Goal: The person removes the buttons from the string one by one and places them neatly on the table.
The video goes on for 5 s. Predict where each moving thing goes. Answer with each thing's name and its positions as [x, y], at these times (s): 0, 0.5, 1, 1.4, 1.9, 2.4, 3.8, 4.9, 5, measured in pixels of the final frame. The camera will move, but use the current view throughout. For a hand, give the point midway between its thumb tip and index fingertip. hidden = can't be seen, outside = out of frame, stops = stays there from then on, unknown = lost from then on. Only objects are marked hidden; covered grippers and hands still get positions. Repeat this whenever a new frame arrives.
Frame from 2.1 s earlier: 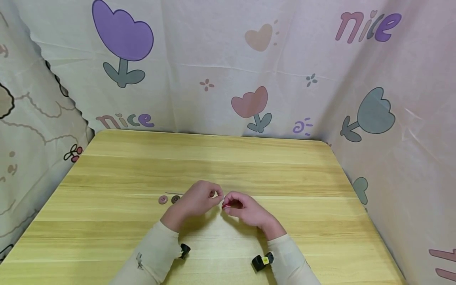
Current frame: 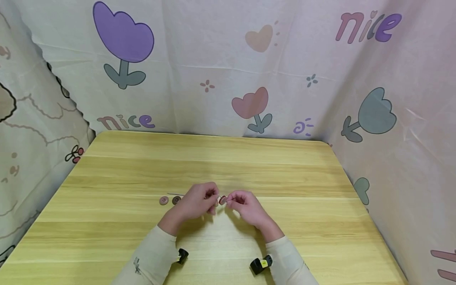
red button: [222, 200] [223, 198] [225, 202] [223, 201] [218, 200] [211, 197] [194, 190] [183, 188] [181, 187]
thin brown string: [180, 195] [181, 195] [184, 195] [183, 195] [209, 198] [206, 196] [207, 195] [203, 195] [203, 195]
left hand: [213, 200] [216, 203] [222, 206] [219, 207] [214, 205] [207, 203] [189, 195] [177, 192] [176, 191]

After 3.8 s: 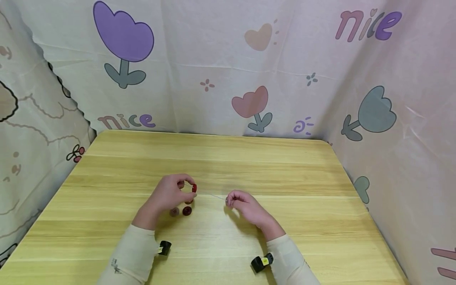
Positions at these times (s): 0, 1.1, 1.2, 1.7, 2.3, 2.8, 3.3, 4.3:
red button: [195, 188] [183, 187] [181, 186] [176, 185] [172, 184] [168, 183] [164, 183] [154, 181]
left hand: [190, 193] [177, 190] [176, 190] [171, 189] [166, 187] [162, 187] [159, 186] [149, 185]

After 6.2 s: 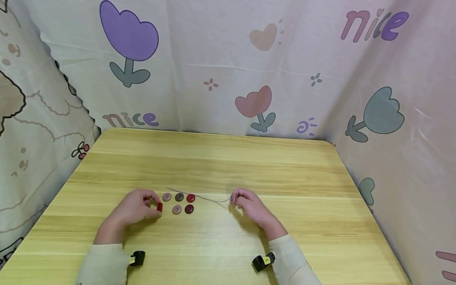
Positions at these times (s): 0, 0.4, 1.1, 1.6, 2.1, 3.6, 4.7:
thin brown string: [199, 197] [200, 198] [200, 197] [199, 197] [199, 198] [189, 194] [190, 193]
left hand: [154, 212] [157, 214] [157, 214] [163, 208] [181, 200] [223, 205] [226, 202]

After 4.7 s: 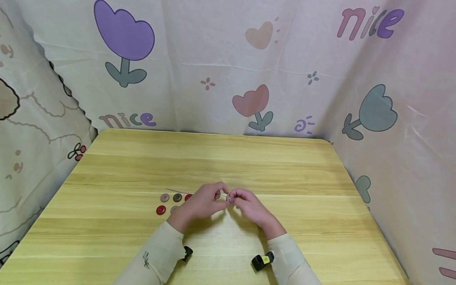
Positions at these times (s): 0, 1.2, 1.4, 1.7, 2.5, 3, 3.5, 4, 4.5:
dusty pink button: [228, 199] [217, 196] [213, 195] [207, 192] [191, 186] [183, 184] [174, 182] [165, 182] [159, 181]
thin brown string: [188, 193] [210, 197] [206, 194] [212, 194] [206, 192] [203, 191] stops
left hand: [225, 202] [213, 202] [209, 200] [203, 197] [188, 190] [178, 188] [168, 186] [160, 185] [153, 184]

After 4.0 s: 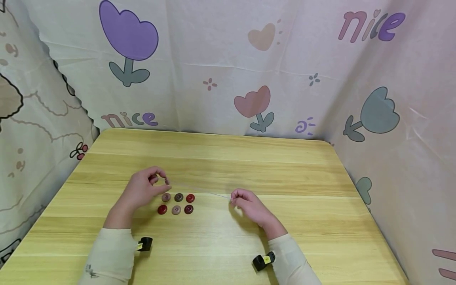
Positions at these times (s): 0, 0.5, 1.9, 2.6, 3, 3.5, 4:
dusty pink button: [167, 181] [161, 180] [157, 187] [181, 218] [186, 224] stops
thin brown string: [201, 190] [201, 190] [208, 205] [208, 204] [208, 204] [208, 205] [211, 204]
left hand: [162, 185] [155, 184] [151, 191] [172, 224] [179, 227] stops
right hand: [228, 204] [229, 205] [230, 203] [230, 204] [230, 204] [228, 205] [236, 211]

